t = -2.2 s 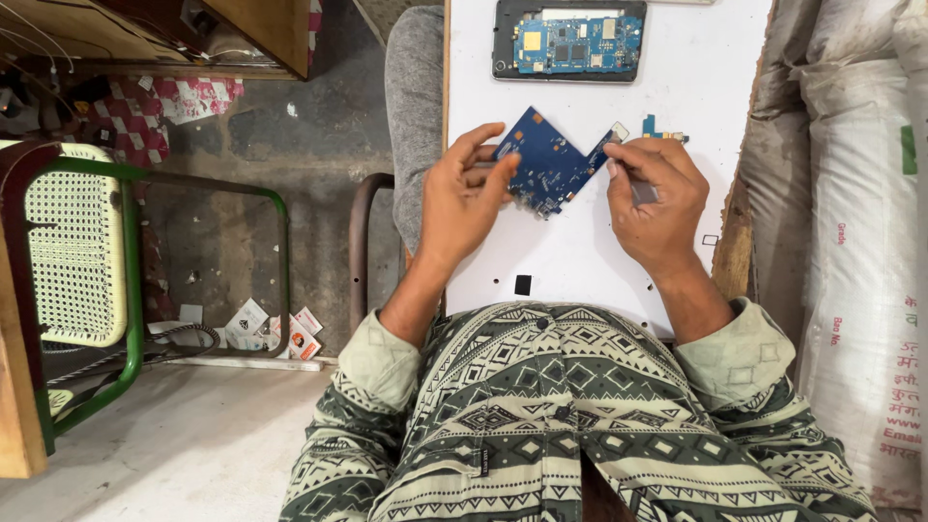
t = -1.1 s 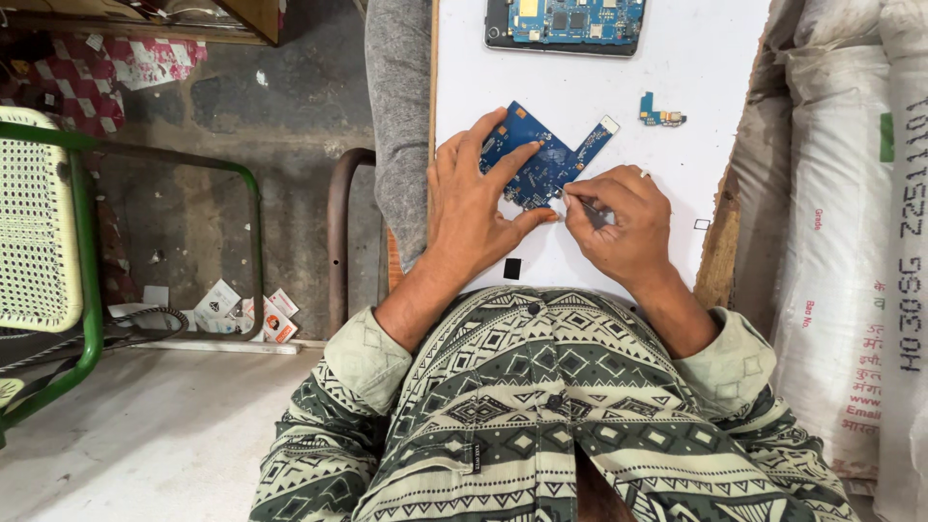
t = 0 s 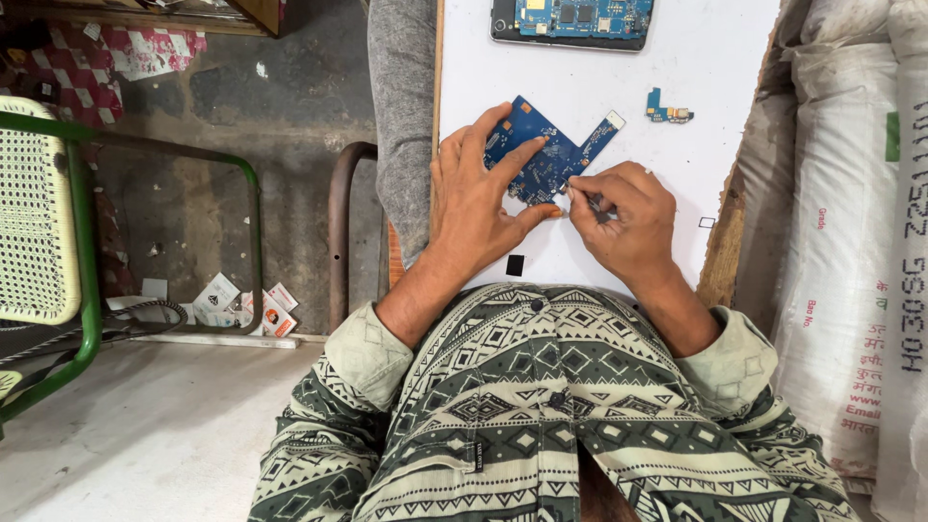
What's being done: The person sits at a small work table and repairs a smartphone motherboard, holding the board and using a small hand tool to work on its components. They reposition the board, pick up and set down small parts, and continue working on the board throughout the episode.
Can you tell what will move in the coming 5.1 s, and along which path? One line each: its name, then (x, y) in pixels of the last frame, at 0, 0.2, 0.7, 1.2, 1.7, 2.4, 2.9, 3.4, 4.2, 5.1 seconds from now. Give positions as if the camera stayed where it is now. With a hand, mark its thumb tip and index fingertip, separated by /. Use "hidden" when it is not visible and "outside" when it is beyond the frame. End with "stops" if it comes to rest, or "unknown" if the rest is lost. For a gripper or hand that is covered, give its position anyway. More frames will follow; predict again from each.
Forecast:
small metal blade tool: (589, 200) (588, 200) (591, 194) (603, 170) (611, 181) stops
right hand: (570, 194)/(574, 185) (571, 195)/(573, 184) (576, 189)/(578, 176) (606, 179)/(608, 152) (599, 173)/(599, 160) (599, 172)/(602, 165) stops

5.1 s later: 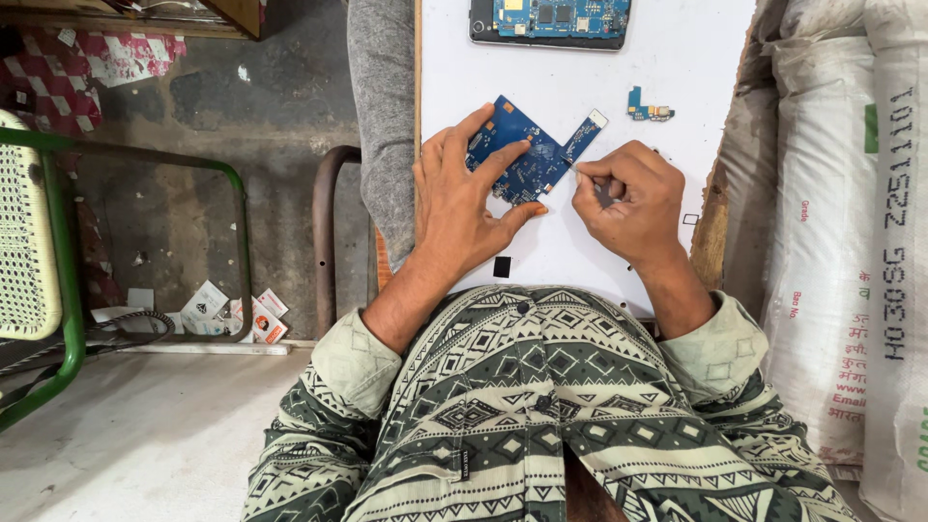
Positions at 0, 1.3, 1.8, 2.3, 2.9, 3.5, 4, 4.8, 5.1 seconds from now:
blue L-shaped motherboard: (516, 152) (516, 152) (523, 152) (505, 116) stops
small metal blade tool: (593, 184) (594, 182) (627, 136) (624, 134) (613, 126) (561, 131) (568, 122) (516, 118) (541, 110)
left hand: (545, 218)/(526, 152) (545, 217)/(525, 147) (541, 220)/(512, 120) (487, 184)/(416, 116) (510, 186)/(449, 101) (515, 166)/(449, 82) (347, 163)/(277, 106) (290, 281)/(285, 244) (299, 281)/(280, 230)
right hand: (582, 175)/(584, 169) (588, 172)/(589, 165) (630, 146)/(636, 132) (631, 145)/(634, 116) (623, 138)/(616, 130) (590, 147)/(583, 144) (592, 137)/(584, 137) (514, 125)/(530, 112) (543, 117)/(554, 101)

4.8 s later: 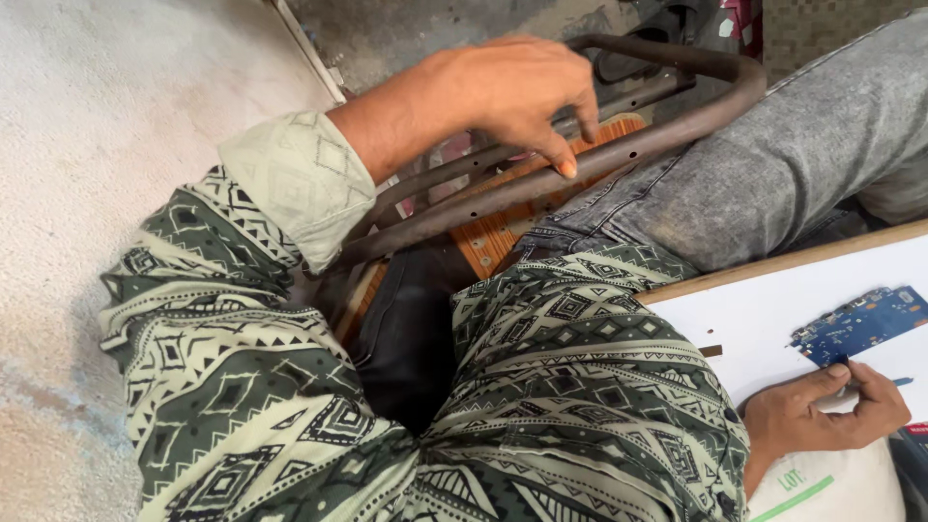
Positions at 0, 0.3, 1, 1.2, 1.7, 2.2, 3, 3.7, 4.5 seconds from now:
blue L-shaped motherboard: (858, 325) (858, 325) (858, 325) (858, 325) (826, 373) (812, 385) (804, 389) (785, 401) (769, 388)
small metal blade tool: (841, 364) (837, 365) (819, 377) (810, 380) (815, 396) (830, 400) (830, 389) (822, 426) (798, 421)
left hand: (568, 182)/(597, 136) (563, 182)/(615, 124) (774, 283)/(901, 248) (776, 381)/outside (769, 393)/(875, 373) (750, 403)/(855, 391) (742, 407)/(906, 384) (736, 429)/(878, 410) (722, 424)/(853, 396)
right hand: (843, 373)/(847, 372) (838, 377)/(848, 372) (811, 390)/(819, 388) (805, 388)/(813, 392) (807, 403)/(818, 399) (819, 409)/(838, 401) (823, 393)/(838, 391) (818, 421)/(834, 421) (793, 410)/(800, 412)

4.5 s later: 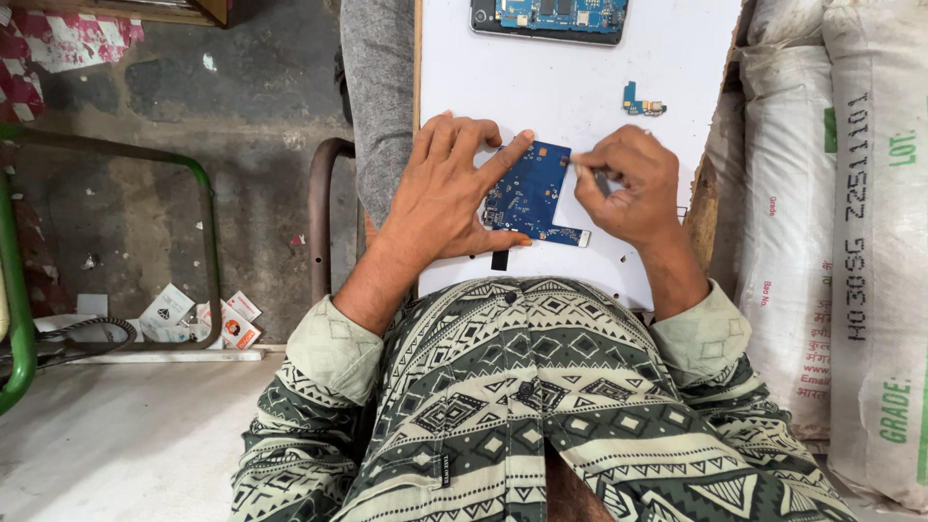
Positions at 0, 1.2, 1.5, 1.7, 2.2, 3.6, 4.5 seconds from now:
small metal blade tool: (592, 168) (586, 170) (583, 171) (584, 174) (579, 167) (600, 142) (601, 139)
left hand: (531, 252)/(529, 132) (531, 249)/(527, 137) (529, 248)/(525, 139) (530, 249)/(526, 139) (530, 247)/(525, 138) (531, 240)/(523, 129) (524, 250)/(509, 137)
right hand: (578, 168)/(578, 164) (573, 168)/(574, 163) (573, 169)/(575, 164) (572, 173)/(574, 168) (571, 170)/(574, 164) (605, 142)/(608, 138) (612, 145)/(600, 129)

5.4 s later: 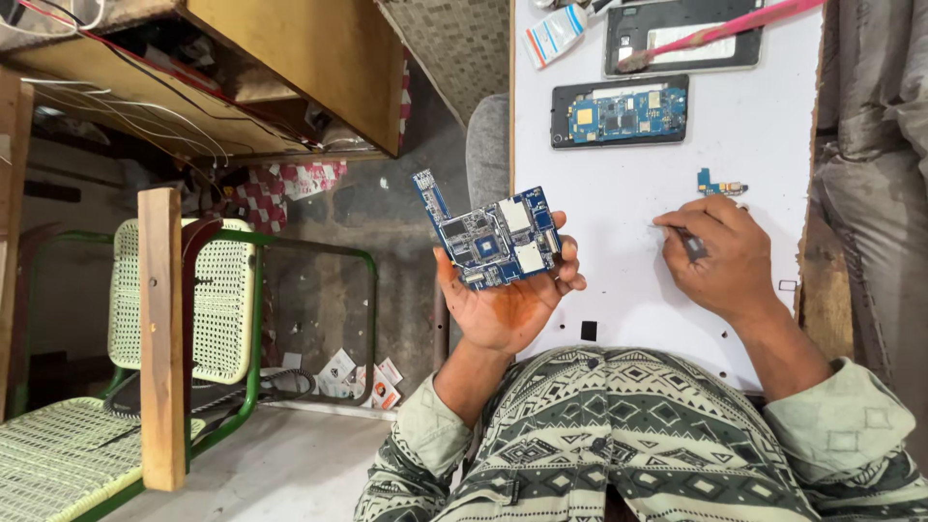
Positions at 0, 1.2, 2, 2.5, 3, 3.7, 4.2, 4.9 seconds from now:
blue L-shaped motherboard: (497, 241) (607, 281) (607, 284) (610, 284) (610, 288) (609, 288) (606, 280) (610, 273)
small metal blade tool: (677, 232) (657, 254) (655, 257) (660, 247) (638, 257) (643, 252) (657, 235) (653, 224)
left hand: (430, 249)/(557, 224) (617, 329)/(606, 240) (622, 333)/(606, 243) (619, 333)/(600, 237) (619, 339)/(602, 254) (620, 335)/(606, 264) (614, 328)/(598, 253) (613, 320)/(579, 273)
right hand: (670, 235)/(661, 223) (652, 255)/(649, 249) (655, 258)/(650, 256) (654, 249)/(650, 240) (632, 260)/(627, 252) (635, 255)/(631, 245) (642, 235)/(644, 223) (643, 231)/(635, 216)

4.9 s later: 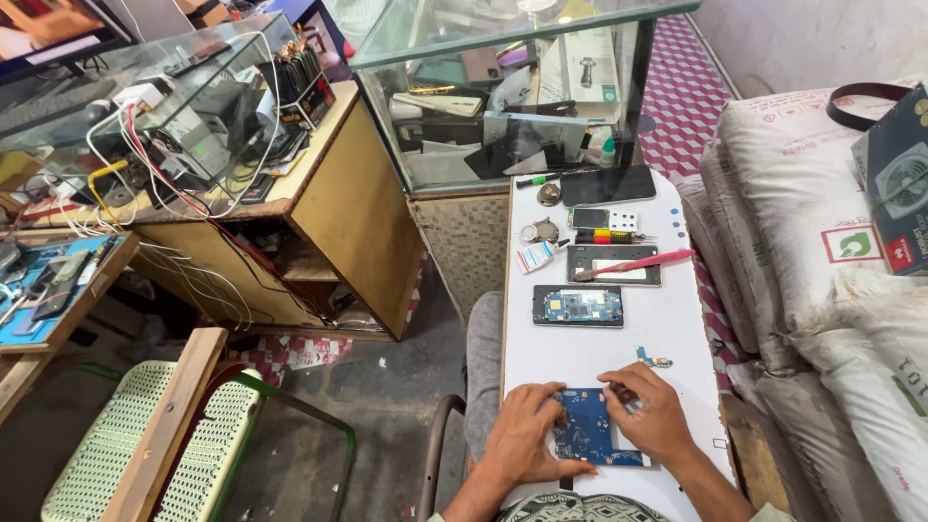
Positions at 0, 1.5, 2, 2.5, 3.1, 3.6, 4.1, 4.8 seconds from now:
left hand: (589, 472)/(557, 425) (585, 460)/(565, 386) stops
right hand: (607, 395)/(600, 383) (607, 383)/(601, 374) (610, 385)/(604, 378) (605, 385)/(601, 370) (608, 377)/(619, 355) (614, 373)/(620, 357) (610, 380)/(612, 369) (603, 387)/(606, 372)

